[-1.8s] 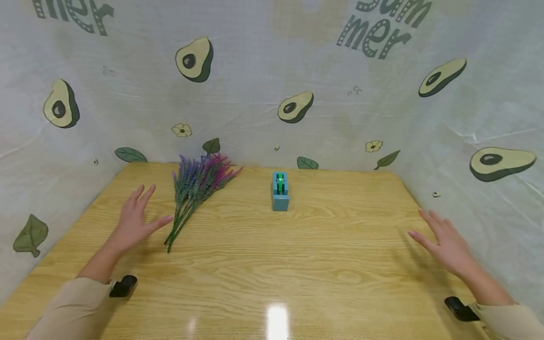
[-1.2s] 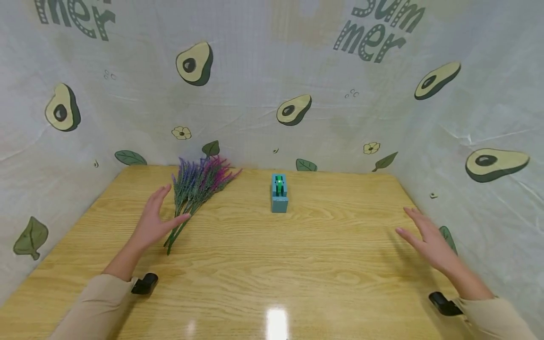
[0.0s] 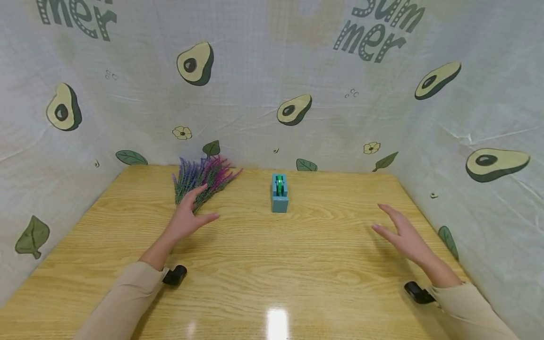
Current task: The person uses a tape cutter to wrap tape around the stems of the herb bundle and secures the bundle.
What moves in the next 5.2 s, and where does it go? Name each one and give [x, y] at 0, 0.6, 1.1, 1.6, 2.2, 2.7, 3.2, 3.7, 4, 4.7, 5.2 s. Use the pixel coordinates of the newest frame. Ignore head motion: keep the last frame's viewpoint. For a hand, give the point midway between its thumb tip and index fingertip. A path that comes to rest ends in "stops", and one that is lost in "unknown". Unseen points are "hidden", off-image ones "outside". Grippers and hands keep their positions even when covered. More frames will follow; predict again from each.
left hand: [211, 200] [228, 200] [241, 198] [250, 198] [263, 197] [273, 195] [278, 195] stops
right hand: [381, 216] [367, 216] [350, 213] [336, 209] [321, 209] [313, 207] [302, 206] [292, 201] [288, 198] [282, 196] [281, 196]

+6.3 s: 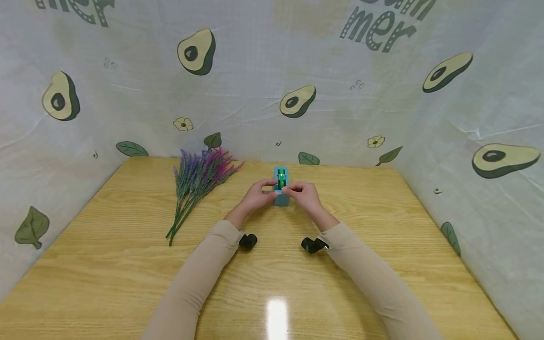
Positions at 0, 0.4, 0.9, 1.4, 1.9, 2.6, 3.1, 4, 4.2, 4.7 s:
strip of clear tape: hidden [284, 192] [284, 199] [285, 208] [285, 216] [284, 226] [285, 232] [284, 235] stops
left hand: [279, 188] [279, 188] [279, 188] [279, 188] [279, 188] [279, 188] [280, 188] [263, 186] [255, 187] [229, 189]
right hand: [285, 190] [288, 198] [287, 209] [288, 222] [288, 236] [287, 261] [288, 272] stops

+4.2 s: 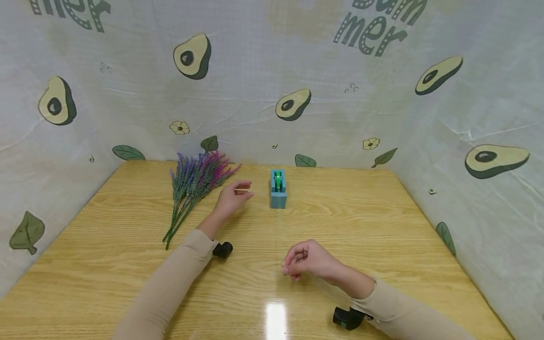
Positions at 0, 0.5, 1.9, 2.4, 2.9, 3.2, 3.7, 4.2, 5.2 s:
artificial lavender bundle: [193, 187] [193, 187] [193, 187] [192, 188] [192, 185] [191, 187] [199, 190] [211, 193] [244, 238]
strip of clear tape: [280, 237] [281, 238] [279, 240] [278, 240] [277, 240] [277, 240] [279, 241] [288, 234] [302, 208]
left hand: [252, 189] [225, 191] [171, 228] [170, 233] [163, 223] [157, 221] [163, 227] [161, 234] [174, 256]
right hand: [286, 275] [287, 276] [286, 277] [285, 276] [285, 277] [285, 276] [288, 272] [299, 251] [316, 198]

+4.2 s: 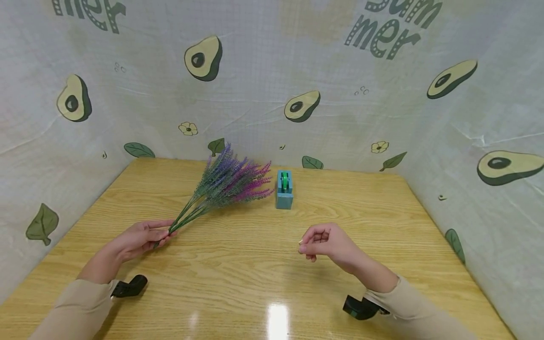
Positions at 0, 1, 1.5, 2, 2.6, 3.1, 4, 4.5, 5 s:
artificial lavender bundle: [218, 192] [250, 238] [281, 244] [311, 234] [348, 227] [354, 231] [356, 241] [357, 245] [359, 237]
strip of clear tape: [293, 236] [308, 211] [314, 190] [310, 196] [305, 210] [305, 225] [305, 232] [303, 233] [302, 237]
left hand: [169, 230] [181, 253] [216, 252] [249, 243] [279, 235] [289, 238] [290, 246] [290, 239] [290, 234]
right hand: [304, 253] [322, 201] [326, 180] [321, 189] [315, 208] [314, 225] [313, 232] [311, 234] [308, 239]

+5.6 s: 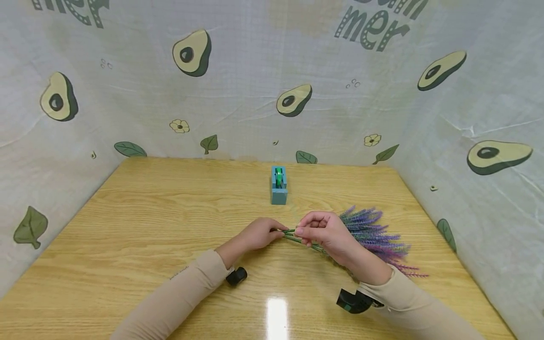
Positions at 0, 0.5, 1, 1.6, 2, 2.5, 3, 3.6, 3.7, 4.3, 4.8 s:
artificial lavender bundle: [350, 241] [350, 245] [350, 248] [351, 235] [347, 222] [350, 218] [351, 221] [352, 218] [353, 218] [354, 227] [358, 228]
strip of clear tape: [292, 232] [292, 233] [292, 233] [291, 241] [290, 248] [291, 258] [288, 245] [286, 245] [286, 245] [284, 244] [285, 226]
left hand: [288, 237] [286, 250] [287, 260] [284, 247] [282, 237] stops
right hand: [300, 234] [300, 234] [300, 233] [298, 244] [294, 254] [293, 263] [291, 253] [304, 240] stops

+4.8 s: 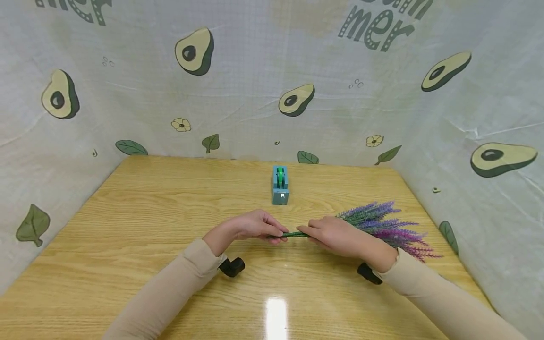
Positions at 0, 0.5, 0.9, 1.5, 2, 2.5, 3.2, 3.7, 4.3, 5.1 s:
left hand: [287, 237] [288, 241] [288, 241] [286, 235] [296, 239] [291, 237] [295, 229] [288, 225] [288, 225] [290, 235]

